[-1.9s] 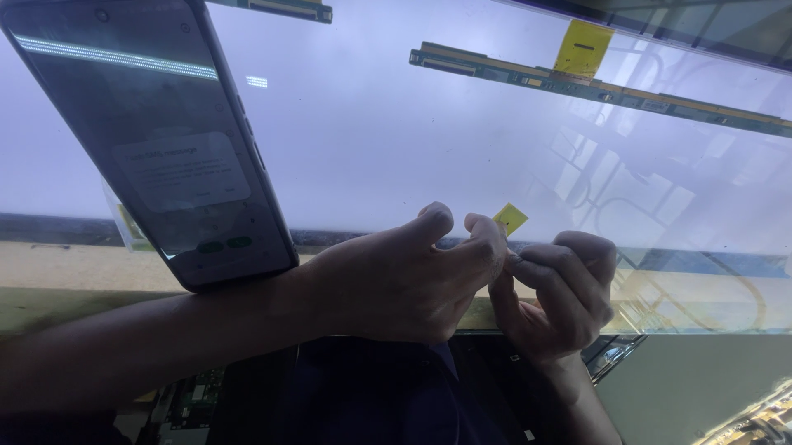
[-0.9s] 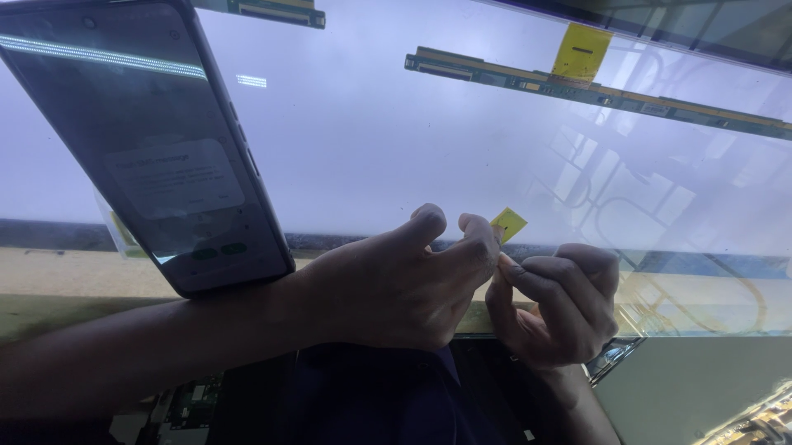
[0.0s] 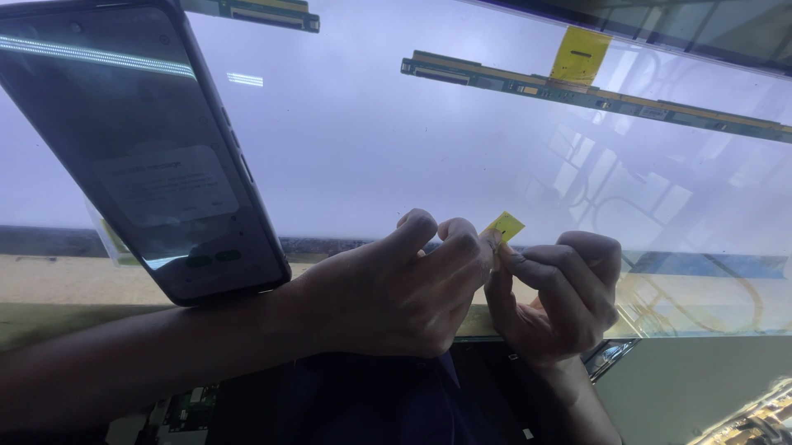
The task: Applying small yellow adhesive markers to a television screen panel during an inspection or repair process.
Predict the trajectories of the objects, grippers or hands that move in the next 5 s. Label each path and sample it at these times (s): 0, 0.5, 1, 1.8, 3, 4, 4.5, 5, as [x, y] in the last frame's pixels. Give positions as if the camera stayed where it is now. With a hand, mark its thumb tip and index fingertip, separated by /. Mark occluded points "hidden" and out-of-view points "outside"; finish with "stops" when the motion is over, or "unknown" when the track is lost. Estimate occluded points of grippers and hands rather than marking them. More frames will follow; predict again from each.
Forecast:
small yellow film tab: [501, 231] [506, 232] [510, 233] [515, 235] stops
small white cotton wad: [497, 247] [504, 248] [513, 249] [531, 256] [537, 243] [532, 250] [533, 252] [536, 246]
left hand: [480, 258]/[472, 234] [471, 256]/[481, 229] [461, 259]/[450, 257] [477, 269]/[500, 240] [482, 261]/[499, 240] stops
right hand: [504, 243]/[504, 265] [515, 245]/[511, 264] [523, 247]/[519, 269] [538, 252]/[542, 272] [541, 233]/[542, 267] [534, 244]/[531, 266] [534, 245]/[533, 269] [538, 238]/[537, 267]

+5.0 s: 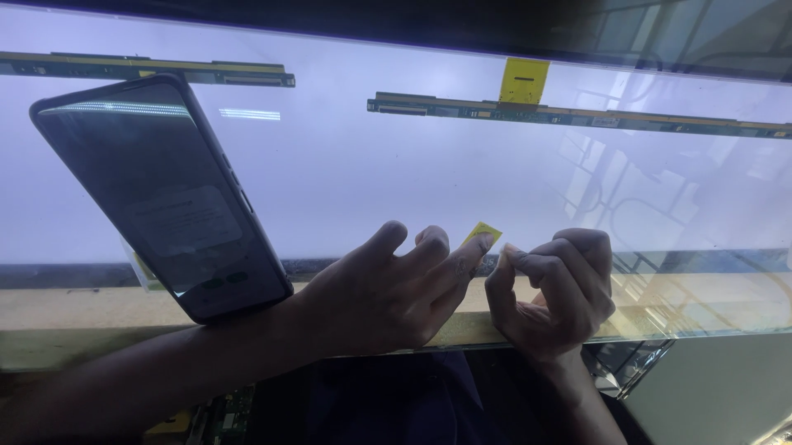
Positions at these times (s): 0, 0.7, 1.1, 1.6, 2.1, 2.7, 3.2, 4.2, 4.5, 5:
small yellow film tab: [481, 240] [481, 238] [480, 236] [482, 242] [496, 256] [498, 259] [494, 259] [472, 246] stops
small white cotton wad: [507, 248] [507, 247] [496, 239] [538, 260] outside outside outside [479, 269] stops
left hand: [453, 266]/[465, 250] [452, 268]/[465, 249] [450, 267]/[470, 249] [455, 269]/[461, 256] [465, 276]/[494, 275] [468, 275]/[487, 277] [460, 279]/[475, 283] [445, 281]/[431, 269] [442, 276]/[426, 269] [448, 265]/[430, 261]
right hand: [509, 241]/[510, 268] [509, 241]/[512, 272] [506, 234]/[509, 264] [553, 259]/[553, 278] outside outside outside [479, 269]/[480, 283] [480, 267]/[479, 284] [488, 268]/[482, 287]

